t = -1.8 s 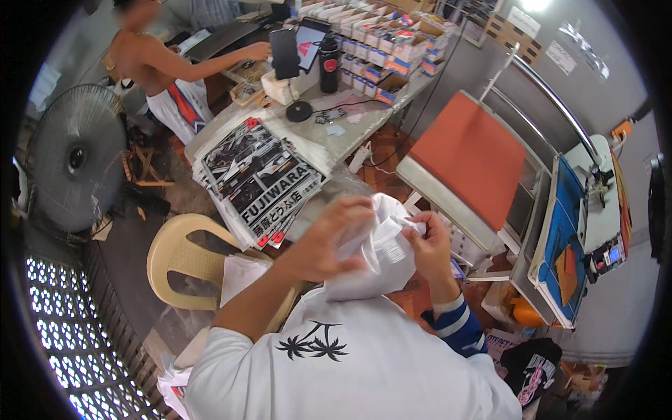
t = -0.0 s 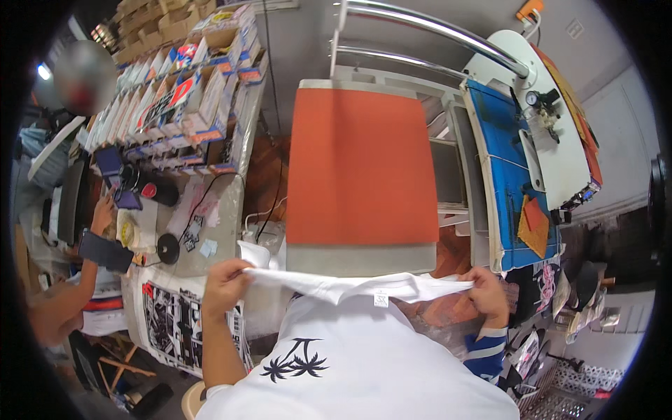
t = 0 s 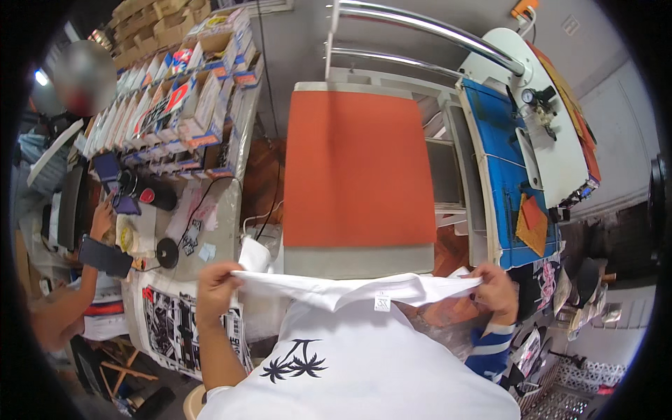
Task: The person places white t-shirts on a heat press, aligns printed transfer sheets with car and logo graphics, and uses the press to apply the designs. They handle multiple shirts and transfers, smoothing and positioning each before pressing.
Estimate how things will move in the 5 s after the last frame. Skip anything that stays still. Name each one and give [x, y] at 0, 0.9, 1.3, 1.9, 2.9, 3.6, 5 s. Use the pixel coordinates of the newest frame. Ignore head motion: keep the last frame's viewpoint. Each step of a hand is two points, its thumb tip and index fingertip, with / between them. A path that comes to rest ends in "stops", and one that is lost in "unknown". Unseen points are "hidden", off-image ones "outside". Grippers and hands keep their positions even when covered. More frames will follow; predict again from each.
plain white t-shirt: [357, 291] [354, 197] [355, 226] [350, 223] [352, 227] [349, 232] [359, 220]
left hand: [240, 275]/[240, 269] [265, 181]/[266, 195] [258, 242]/[262, 253] [248, 230]/[247, 230] [315, 160]/[318, 149] [346, 163]/[342, 158] [352, 194]/[344, 187]
right hand: [473, 288]/[476, 278] [442, 190]/[437, 194] [445, 234]/[437, 239] [526, 207]/[535, 205] [371, 167]/[374, 159] [372, 167]/[372, 162] [368, 193]/[373, 184]

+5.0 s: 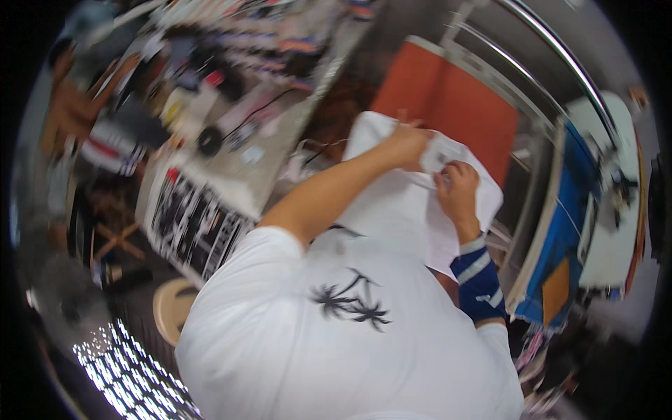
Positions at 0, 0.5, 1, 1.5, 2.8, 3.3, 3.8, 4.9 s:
plain white t-shirt: [410, 197] [401, 190] [398, 188] [403, 201] [403, 200] [404, 195] stops
small logo label transfer: hidden hidden hidden hidden hidden hidden [159, 18] [158, 3]
left hand: [418, 170]/[413, 159] [308, 150]/[306, 146] [196, 74]/[197, 74] [162, 26]/[161, 24] [168, 16]/[164, 15] [171, 25]/[169, 22] [170, 25]/[174, 20] [159, 1]/outside
right hand: [434, 177]/[443, 170] [428, 153]/[445, 142] [432, 161]/[447, 150] [436, 170]/[450, 159] [438, 177]/[456, 167] [437, 175]/[454, 165] [437, 175]/[454, 166] [434, 172]/[449, 162]

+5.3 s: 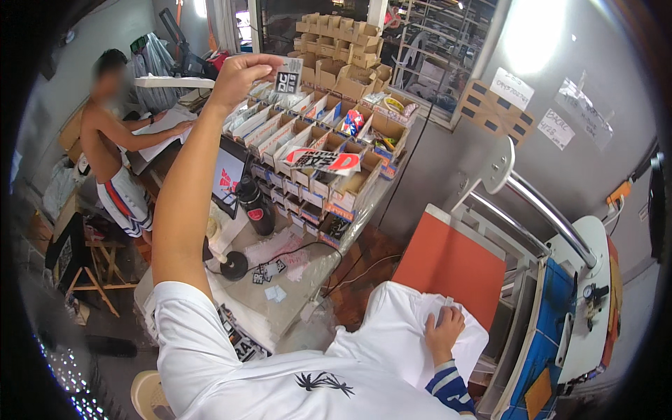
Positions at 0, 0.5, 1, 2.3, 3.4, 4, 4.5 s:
small logo label transfer: [289, 77] [386, 315] [419, 356] [439, 315] stops
left hand: [266, 67]/[277, 61] [384, 305]/[396, 288] [414, 352]/[424, 345] [421, 329]/[431, 319] [420, 328]/[431, 319] [420, 327]/[431, 319] [410, 312]/[415, 308]
right hand: [431, 318]/[444, 309] [431, 340]/[432, 337] [428, 353]/[427, 352] [434, 336]/[442, 324] unknown

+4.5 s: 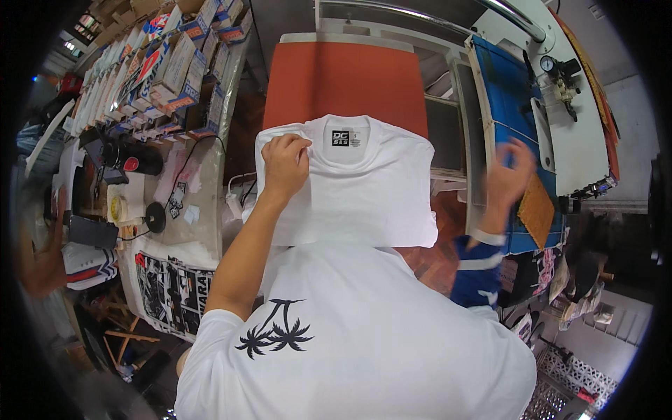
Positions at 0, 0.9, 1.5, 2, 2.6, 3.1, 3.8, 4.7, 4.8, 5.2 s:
plain white t-shirt: [344, 189] [346, 189] [346, 187] [340, 241] stops
blue swing-away heat press head: [527, 134] [525, 137] [515, 141] [439, 151] [333, 183] [374, 274] [366, 200] [340, 174] [339, 177] [355, 198]
left hand: [308, 151]/[312, 145] [332, 156]/[332, 145] [326, 150]/[321, 145] [232, 240]/[233, 237] [303, 302]/[299, 299] [336, 329]/[335, 328] [314, 372]/[310, 371] [326, 415]/outside [323, 415]/outside [314, 398]/[310, 408]
right hand: [502, 148]/[505, 148] [555, 189]/[567, 197] [528, 184]/[546, 193] [448, 184]/[528, 161] [363, 173]/[451, 128] [363, 209]/[398, 170] [333, 151]/[350, 106] [333, 123]/[358, 82] [334, 126]/[359, 86] [338, 134]/[360, 98]

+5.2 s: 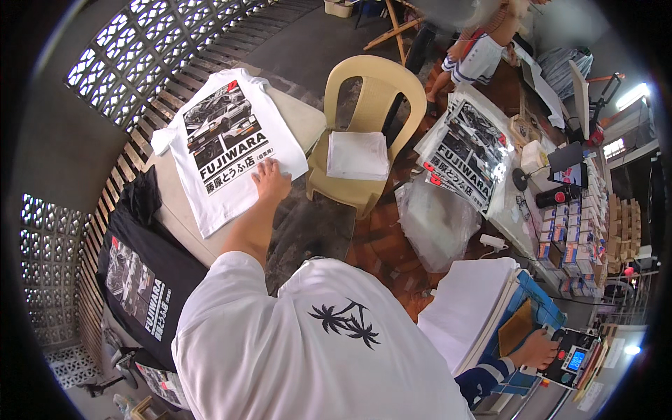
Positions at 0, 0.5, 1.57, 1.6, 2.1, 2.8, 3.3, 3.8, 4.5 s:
left hand: [287, 178]/[271, 160] [269, 165]/[261, 158] [269, 158]/[263, 157] [269, 159]/[263, 158] [266, 159]/[264, 155] [266, 160]/[264, 156] [264, 158]/[263, 158] [260, 160]/[260, 160] [224, 150]/[223, 149]
right hand: [548, 331]/[558, 342] [547, 330]/[557, 343] [550, 334]/[558, 350] [551, 335]/[558, 351] [551, 333]/[557, 349] [551, 334]/[557, 350] [316, 193]/[316, 177] [294, 184]/[283, 166] [274, 159]/[265, 141]

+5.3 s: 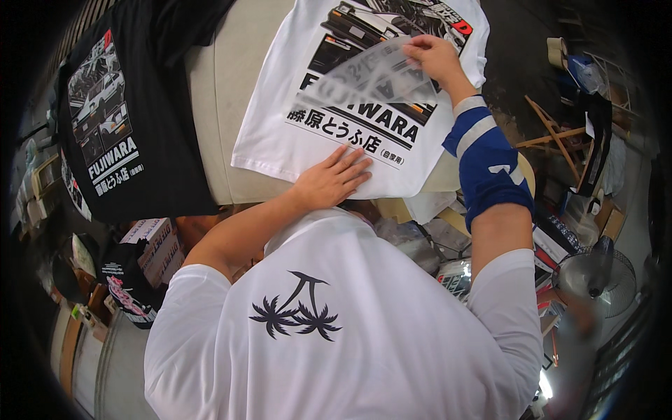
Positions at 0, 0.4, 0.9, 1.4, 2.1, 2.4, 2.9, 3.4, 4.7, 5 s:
blue swing-away heat press head: [368, 403] [368, 403] [368, 403] [368, 403] [368, 403] [368, 403] [368, 403] [368, 403] [352, 403] [340, 404]
white t-shirt with Fujiwara car print: [362, 89] [374, 70] outside [451, 5] [490, 99] [360, 67] [401, 100] [438, 243] [439, 339] [439, 339]
translucent transfer film: [373, 68] [389, 43] [410, 31] [470, 41] [555, 187] [385, 250] [363, 298] [397, 289] stops
left hand: [354, 192]/[368, 173] [353, 189]/[368, 174] [346, 106]/[337, 71] [343, 106]/[335, 71] [325, 79]/[336, 51] outside [419, 34]/[424, 7] [394, 158]/[418, 145] [343, 318]/[343, 315] [348, 320]/[349, 316]
right hand: [402, 47]/[404, 45] [448, 40]/[450, 42] [485, 52]/[485, 53] [548, 89]/[544, 84] [523, 234]/[527, 237] [359, 305]/[362, 303] [331, 288]/[335, 286] [396, 277]/[393, 269] [363, 400]/[361, 401] [348, 403]/[344, 404]

